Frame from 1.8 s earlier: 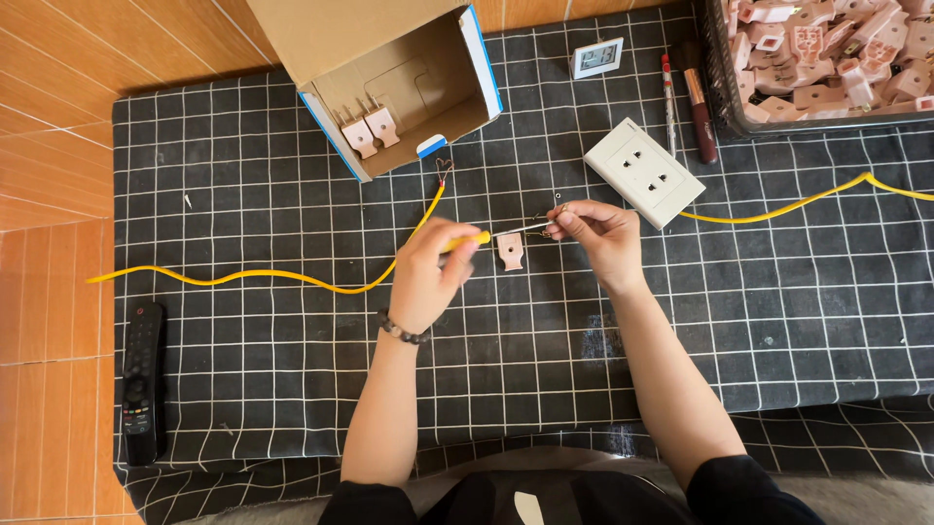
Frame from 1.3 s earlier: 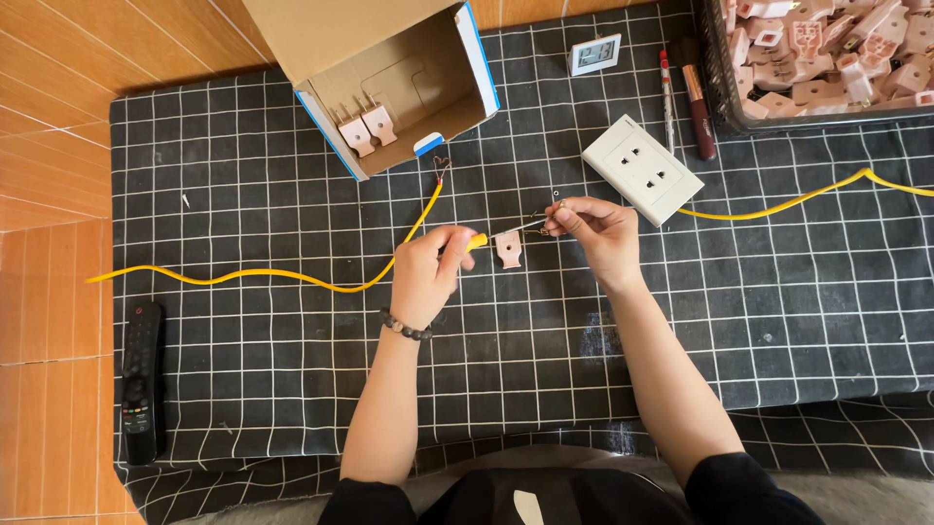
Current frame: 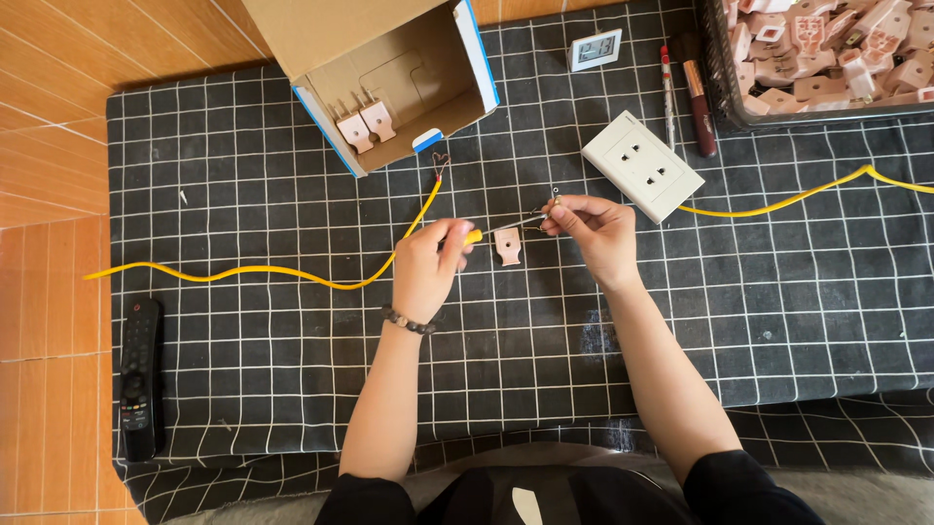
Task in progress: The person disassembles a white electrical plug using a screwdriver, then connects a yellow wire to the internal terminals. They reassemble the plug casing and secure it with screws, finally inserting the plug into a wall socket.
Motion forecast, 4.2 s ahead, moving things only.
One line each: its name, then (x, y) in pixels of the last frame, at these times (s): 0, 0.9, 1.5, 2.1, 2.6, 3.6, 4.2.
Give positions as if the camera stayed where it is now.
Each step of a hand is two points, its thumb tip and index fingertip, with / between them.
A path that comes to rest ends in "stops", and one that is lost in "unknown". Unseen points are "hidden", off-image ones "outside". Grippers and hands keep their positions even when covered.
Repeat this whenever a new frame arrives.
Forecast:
pale pink plug casing half: (558, 209) (558, 209) (556, 216) (559, 216) (548, 241) (525, 297) (525, 297)
brass plug terminal pin: (552, 207) (523, 236) (518, 245) (514, 243) (520, 247) (537, 229) (522, 244)
left hand: (462, 225)/(470, 227) (500, 243)/(521, 220) (499, 240)/(508, 240) (496, 239)/(505, 238) (495, 238)/(511, 238) (487, 232)/(495, 221) (517, 250)/(515, 242)
right hand: (553, 207)/(550, 203) (532, 234)/(524, 218) (550, 212)/(559, 198) (550, 219)/(554, 199) (523, 236)/(522, 251) (546, 224)/(540, 218) (527, 242)/(528, 235)

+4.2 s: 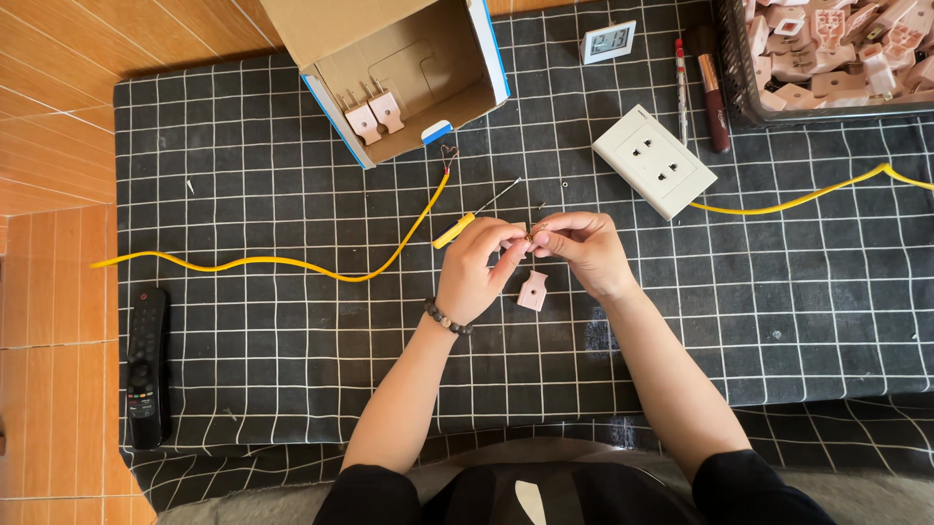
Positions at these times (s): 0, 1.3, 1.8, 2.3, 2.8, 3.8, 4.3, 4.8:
loose yellow wire: (290, 261) (315, 249) (315, 251) (306, 262) (303, 266) stops
brass plug terminal pin: (530, 238) (555, 208) (556, 208) (528, 233) (524, 247) (522, 256) (521, 266) (517, 256)
left hand: (526, 244)/(523, 236) (514, 236)/(515, 231) (516, 236)/(513, 232) (527, 245)/(527, 232) (515, 243)/(516, 237) (514, 249)/(506, 247) (515, 259)/(513, 258) (511, 253)/(506, 239)
right hand: (535, 236)/(536, 229) (568, 205)/(569, 207) (563, 209)/(566, 207) (531, 239)/(541, 231) (527, 252)/(534, 243) (522, 260)/(527, 252) (522, 269)/(526, 266) (514, 259)/(519, 255)

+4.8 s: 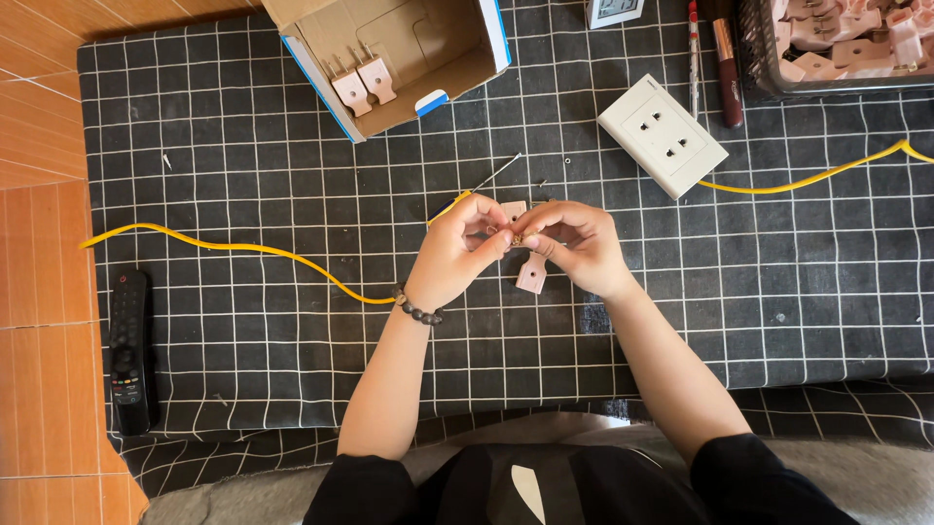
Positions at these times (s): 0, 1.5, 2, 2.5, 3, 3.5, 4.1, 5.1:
yellow-handled screwdriver: (470, 193) (470, 193) (470, 193) (470, 193) (457, 176) (461, 206) (463, 217) (462, 225)
loose yellow wire: (286, 255) (303, 245) (304, 246) (301, 241) (304, 238) (304, 237) (307, 240) (304, 245)
brass plug terminal pin: (518, 238) (544, 204) (553, 199) (553, 195) (554, 193) (553, 193) (550, 200) (542, 209)
right hand: (515, 241)/(520, 236) (549, 199)/(554, 197) (555, 196)/(560, 196) (558, 193)/(566, 192) (560, 188)/(565, 188) (559, 191)/(562, 190) (557, 194)/(561, 192) (543, 208)/(547, 205)

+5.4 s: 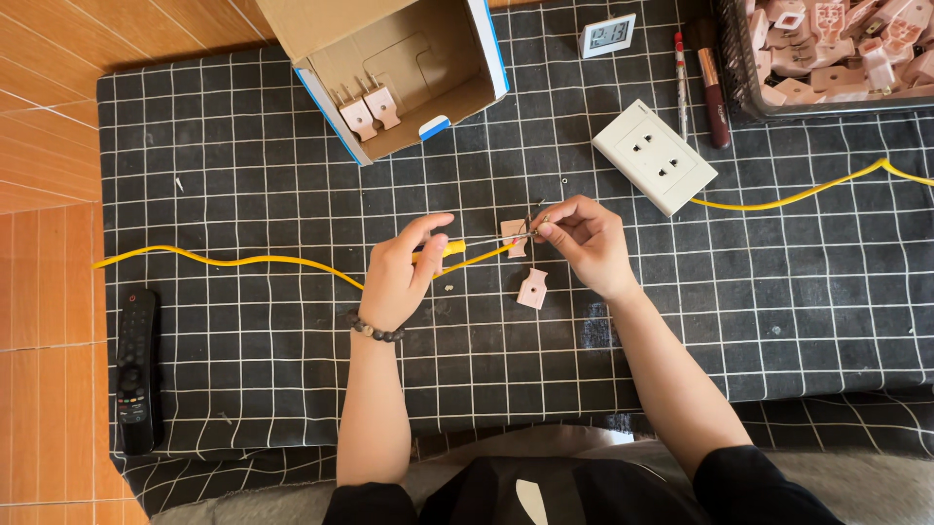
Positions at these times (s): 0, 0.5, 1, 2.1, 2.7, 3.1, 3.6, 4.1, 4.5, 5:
yellow-handled screwdriver: (458, 246) (459, 248) (462, 251) (464, 242) (460, 246) (463, 249) (476, 264) (480, 267) stops
brass plug terminal pin: (539, 229) (539, 228) (540, 228) (553, 214) (546, 189) (546, 189) (566, 219) (568, 222) stops
brass plug terminal pin: hidden hidden hidden hidden (534, 228) (545, 220) (559, 209) (562, 205) (566, 206) (562, 214)
left hand: (440, 242)/(453, 222) (444, 243)/(453, 210) (443, 247)/(459, 222) (480, 247)/(471, 237) (472, 241)/(468, 238) (475, 245)/(470, 241) (485, 263)/(486, 258) (488, 267)/(488, 262) stops
right hand: (541, 225)/(545, 223) (542, 225)/(546, 222) (542, 226)/(546, 224) (557, 209)/(561, 208) (538, 229)/(537, 220) (558, 207)/(556, 203) (570, 198)/(569, 197) (573, 201)/(574, 201) (573, 196)/(578, 195) (569, 202)/(565, 196)

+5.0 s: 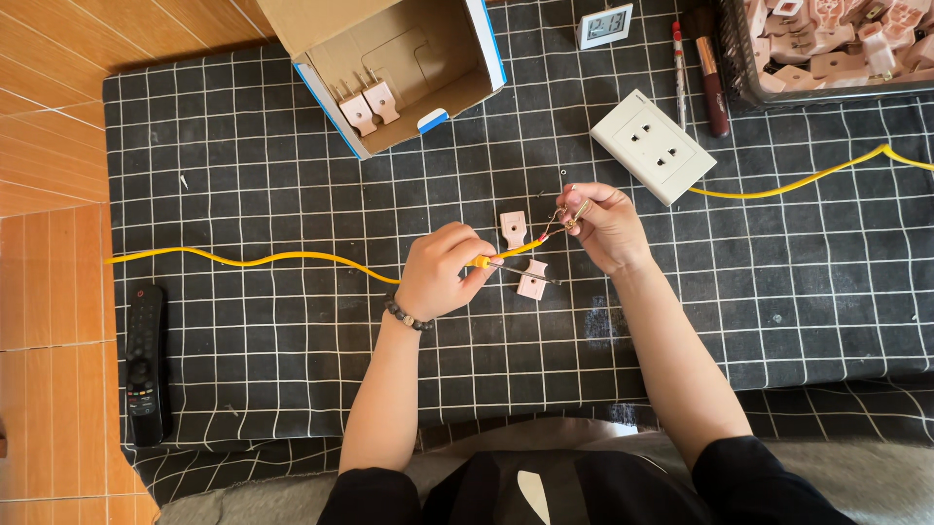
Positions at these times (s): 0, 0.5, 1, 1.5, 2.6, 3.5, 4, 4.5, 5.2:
right hand: (570, 192)/(566, 186) (570, 196)/(562, 191) (572, 194)/(562, 191) (571, 195)/(560, 193) (562, 205)/(557, 197) (565, 196)/(559, 189) (566, 198)/(554, 197) (560, 196)/(540, 200) (561, 207)/(549, 199)

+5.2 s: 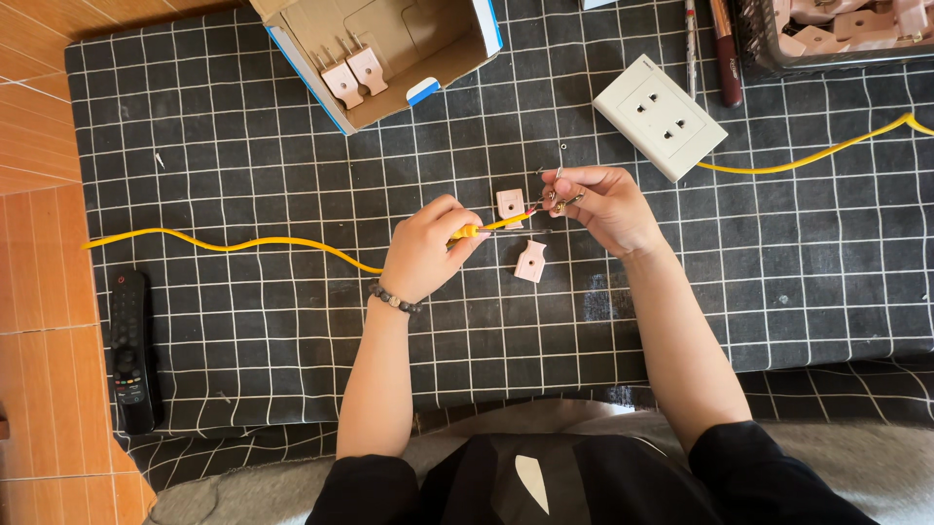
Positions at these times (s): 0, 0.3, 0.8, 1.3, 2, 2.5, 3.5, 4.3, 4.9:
brass plug terminal pin: (568, 203) (568, 204) (568, 202) (570, 227) (573, 218) (573, 201) (586, 190) (566, 201) (555, 205)
brass plug terminal pin: (555, 187) (554, 189) (556, 197) (563, 214) (561, 209) (562, 186) (571, 178) (556, 186) (545, 190)
left hand: (479, 235)/(478, 228) (476, 234)/(476, 227) (479, 234)/(478, 229) (474, 227)/(473, 224) (477, 234)/(477, 233) (488, 248)/(487, 246) (466, 232)/(462, 205) (454, 225)/(467, 205) (451, 217)/(456, 183)
right hand: (560, 185)/(547, 176) (560, 189)/(552, 179) (560, 193)/(557, 187) (561, 212)/(560, 206) (567, 205)/(565, 201) (563, 183)/(560, 178) (578, 171)/(573, 165) (553, 186)/(553, 179) (543, 190)/(545, 186)

